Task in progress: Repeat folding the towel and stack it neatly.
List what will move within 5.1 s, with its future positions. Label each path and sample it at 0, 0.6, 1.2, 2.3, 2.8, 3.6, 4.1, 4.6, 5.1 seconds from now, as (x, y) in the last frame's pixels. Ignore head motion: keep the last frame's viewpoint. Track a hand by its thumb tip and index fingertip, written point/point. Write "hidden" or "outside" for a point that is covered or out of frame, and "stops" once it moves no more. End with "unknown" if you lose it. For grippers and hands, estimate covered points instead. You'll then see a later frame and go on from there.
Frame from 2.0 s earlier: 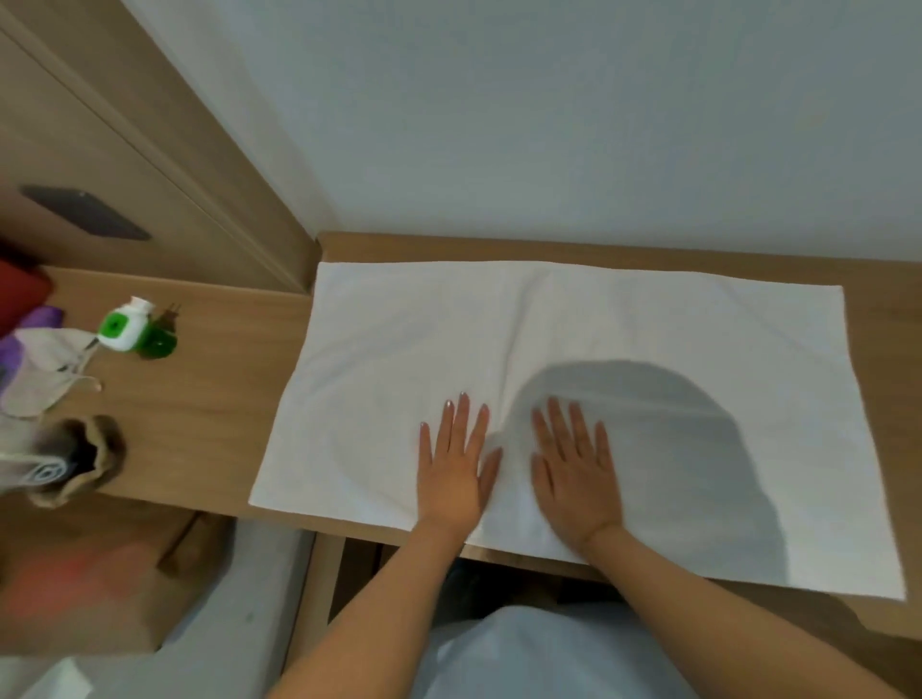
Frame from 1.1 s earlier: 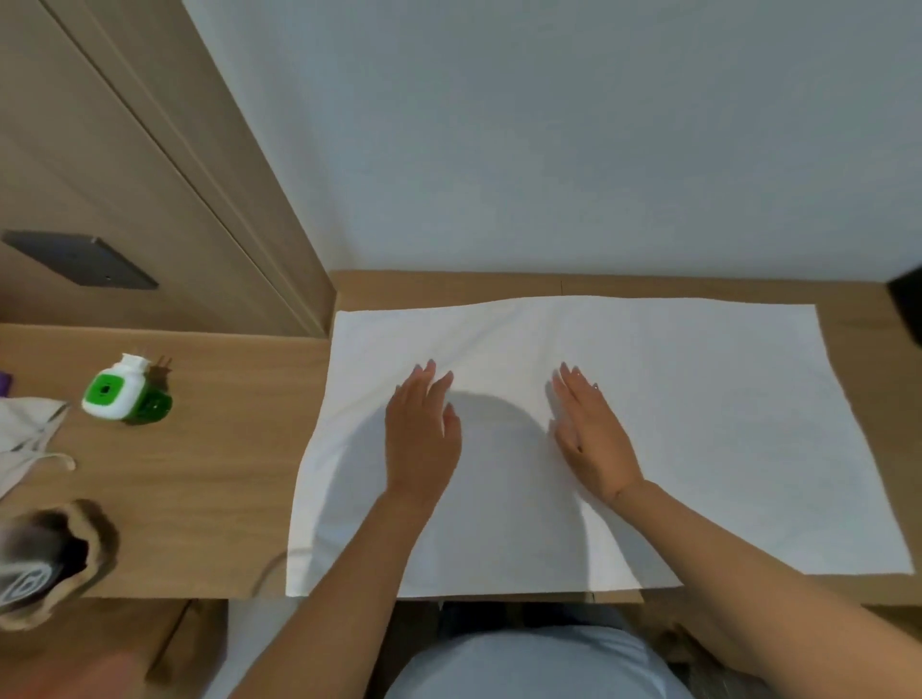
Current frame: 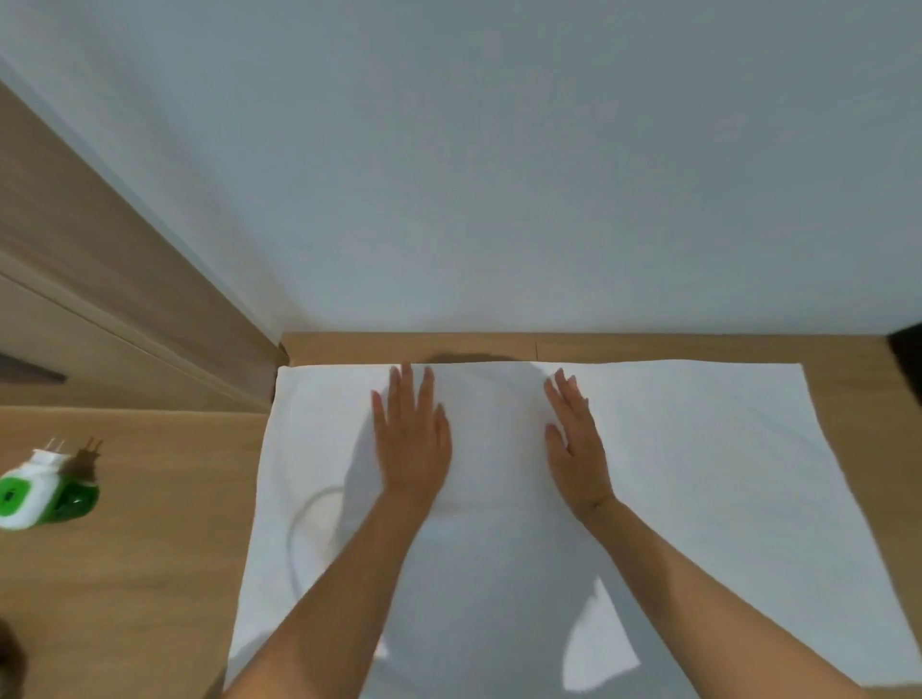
white towel: (555, 512) (555, 512) (555, 512) (555, 512) (555, 512) (580, 527) (601, 438) (582, 408) (591, 408)
left hand: (434, 414)/(423, 376) (540, 428)/(520, 390) (664, 422)/(641, 386) (713, 532)/(699, 480) outside/(816, 637) (844, 605)/(850, 621) (810, 473)/(816, 450) (720, 367)/(699, 378) (710, 359)/(681, 361)
right hand: (554, 425)/(549, 380) (666, 395)/(667, 357) (741, 414)/(759, 368) (844, 593)/(855, 540) outside/(867, 606) outside (890, 425)/(856, 448) (834, 391)/(809, 401) (828, 386)/(834, 418)

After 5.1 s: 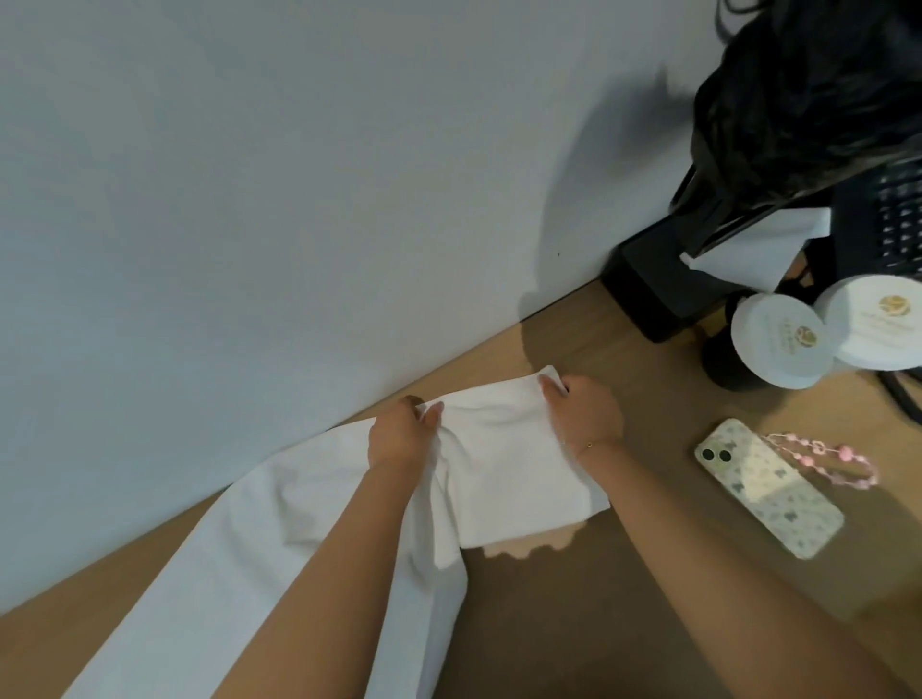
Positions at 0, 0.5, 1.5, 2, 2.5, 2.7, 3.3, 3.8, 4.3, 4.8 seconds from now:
white towel: (317, 540) (303, 610) outside outside (179, 686) (182, 685) (152, 657) (176, 674) (209, 670) (282, 633)
left hand: (434, 403)/(420, 409) (358, 650)/(366, 631) outside outside outside outside outside outside outside outside
right hand: (547, 375)/(560, 411) (478, 573)/(458, 539) outside outside outside outside/(82, 681) outside outside (369, 626)/(365, 579) (440, 567)/(455, 501)

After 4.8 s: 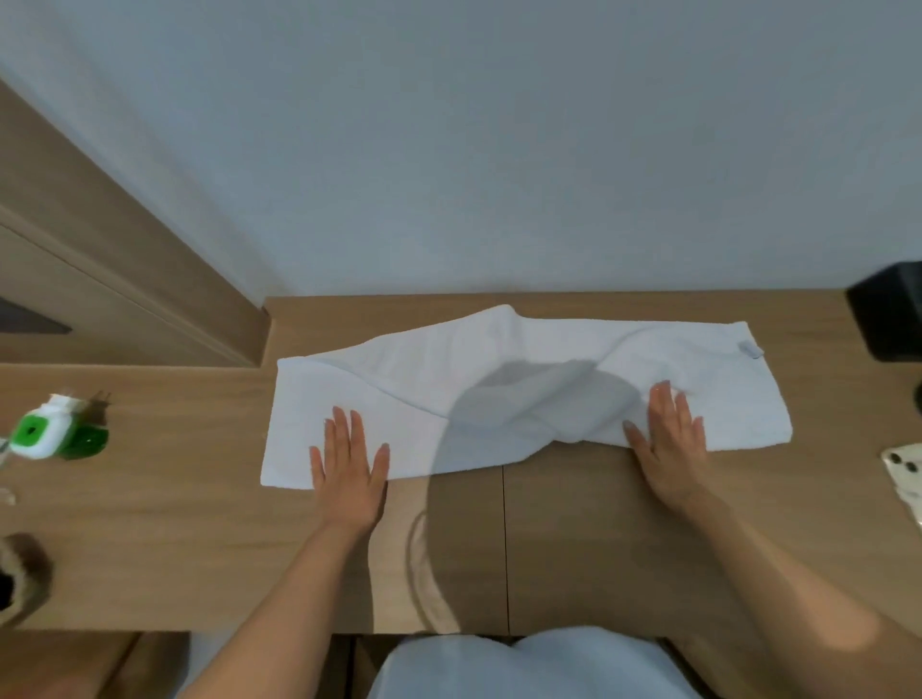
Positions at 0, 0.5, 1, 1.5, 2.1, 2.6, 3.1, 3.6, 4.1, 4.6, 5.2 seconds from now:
white towel: (526, 392) (535, 424) (532, 424) (529, 416) (520, 413) (515, 421) (515, 421) (515, 421) (515, 421) (526, 424) (511, 424)
left hand: (379, 446)/(345, 411) (359, 456)/(333, 419) (487, 390)/(474, 383) (465, 350)/(460, 363) (459, 339)/(453, 338) (471, 402)/(452, 366) (460, 423)/(439, 380) (581, 403)/(559, 362) (578, 398)/(565, 361) (416, 384)/(400, 370) (358, 357)/(342, 356)
right hand: (632, 425)/(659, 388) (660, 475)/(692, 432) (597, 385)/(590, 370) (589, 368)/(604, 378) (590, 351)/(599, 352) (661, 451)/(682, 423) (660, 448)/(680, 412) (676, 396)/(687, 357) (711, 384)/(732, 351) (494, 436)/(499, 400) (478, 437)/(491, 396)

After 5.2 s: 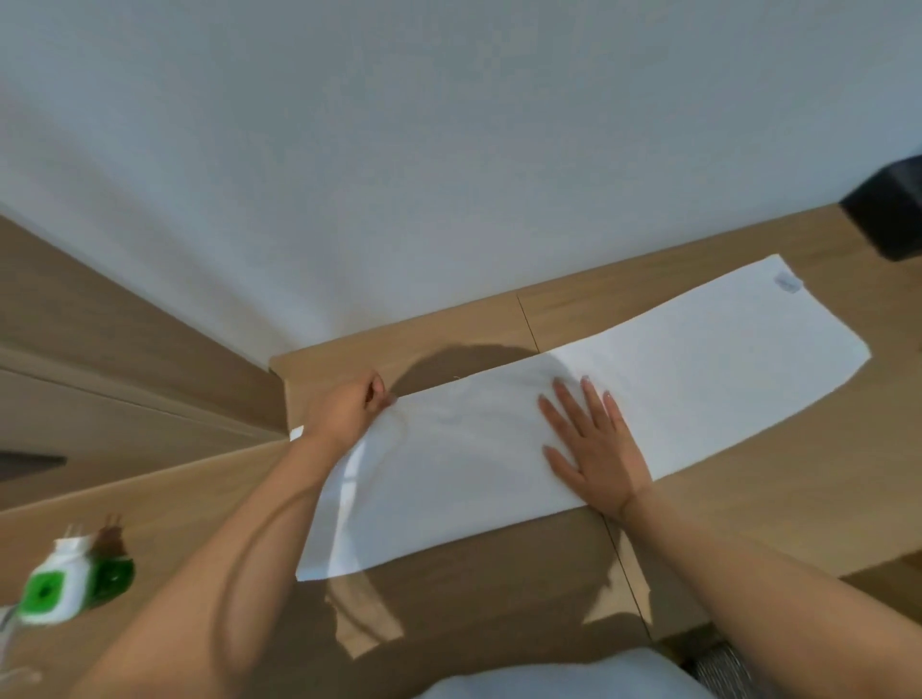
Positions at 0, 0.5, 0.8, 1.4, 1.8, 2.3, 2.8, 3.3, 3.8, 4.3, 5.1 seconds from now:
white towel: (576, 421) (580, 420) (570, 421) (570, 421) (570, 421) (570, 421) (567, 432) (569, 446) (616, 439) (687, 398) (713, 382)
left hand: (393, 395)/(376, 400) (347, 414)/(330, 424) (394, 424)/(397, 388) (432, 433)/(400, 402) (347, 467)/(331, 435) (282, 529)/(269, 512) (290, 522)/(322, 521) (337, 492)/(353, 480) (438, 416)/(430, 395) (720, 279)/(702, 281) (741, 256)/(723, 268)
right hand: (550, 444)/(546, 397) (550, 442)/(549, 397) (523, 423)/(530, 377) (588, 342)/(611, 314) (423, 447)/(427, 398) (422, 445)/(421, 398) (421, 555)/(399, 521) (370, 627)/(381, 534) (543, 512)/(533, 463) outside/(915, 327) (842, 322)/(853, 354)

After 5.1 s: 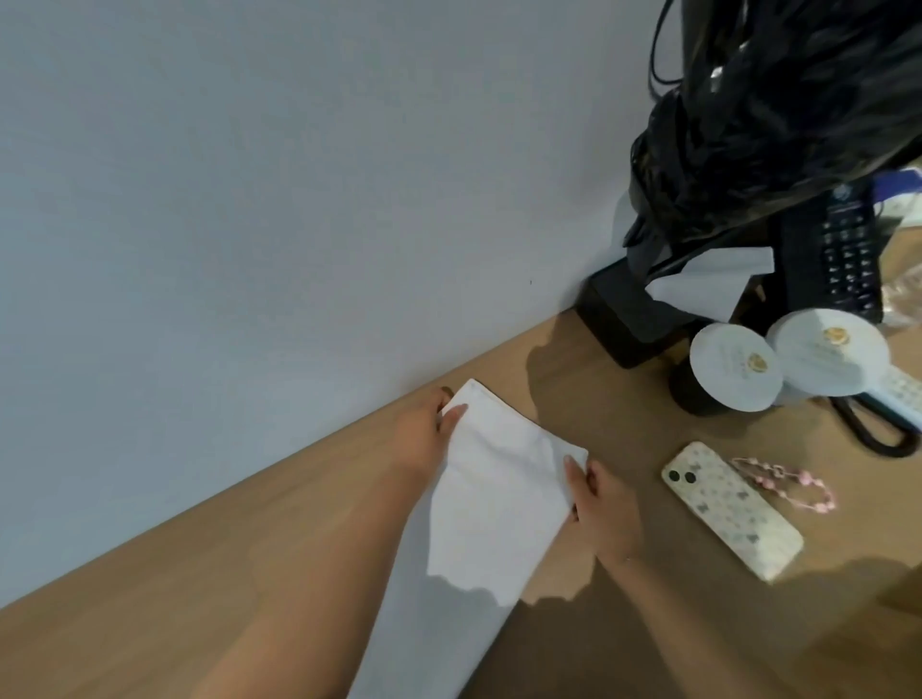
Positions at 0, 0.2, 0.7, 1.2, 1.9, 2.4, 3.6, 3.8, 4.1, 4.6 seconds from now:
white towel: (468, 540) (467, 544) (439, 548) (415, 572) (372, 569) (378, 553) (361, 546) stops
left hand: (461, 401)/(449, 415) (463, 397)/(444, 417) (318, 592)/(316, 609) (286, 629)/(263, 657) (313, 592)/(286, 554) (303, 593)/(267, 553) (233, 550)/(203, 518) (233, 548)/(198, 521) (291, 589)/(279, 542) (301, 605)/(265, 563)
right hand: (568, 461)/(581, 500) (561, 458)/(579, 494) outside outside (384, 542)/(371, 494) (438, 476)/(433, 426) (337, 511)/(345, 458) (420, 469)/(427, 421) (345, 585)/(340, 525) (464, 534)/(461, 476)

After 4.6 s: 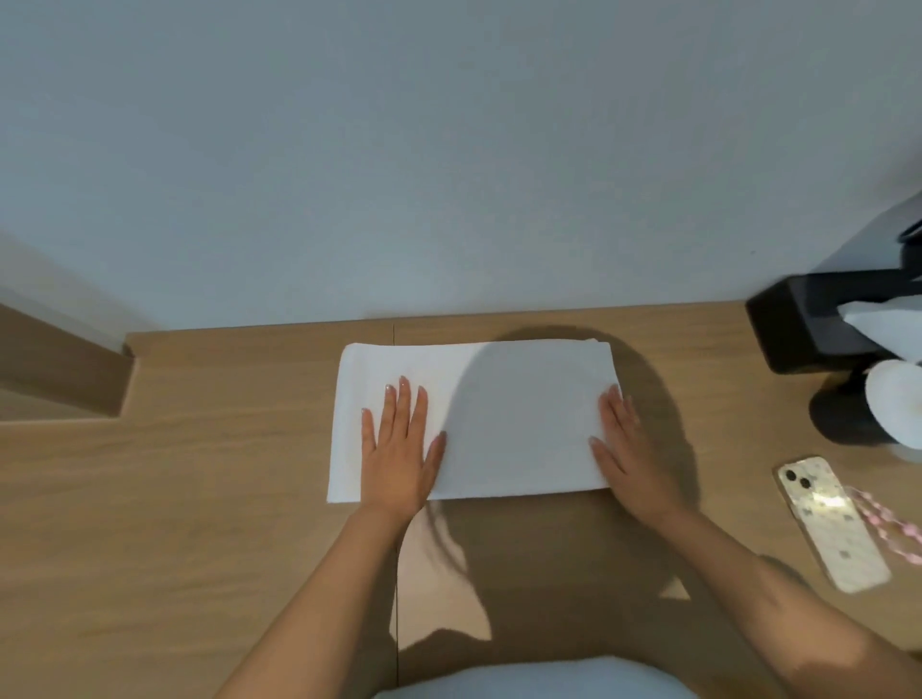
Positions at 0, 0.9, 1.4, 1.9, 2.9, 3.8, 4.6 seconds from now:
white towel: (483, 418) (479, 409) (478, 418) (478, 418) (496, 436) (378, 622) hidden
left hand: (439, 432)/(417, 387) (387, 485)/(385, 437) (404, 457)/(395, 410) (375, 453)/(353, 411) (563, 359)/(534, 342) (211, 453)/(288, 393) unknown
right hand: (592, 439)/(606, 393) (605, 415)/(616, 426) (578, 419)/(590, 388) (548, 433)/(559, 388) (592, 446)/(625, 441) (547, 451)/(495, 448) unknown

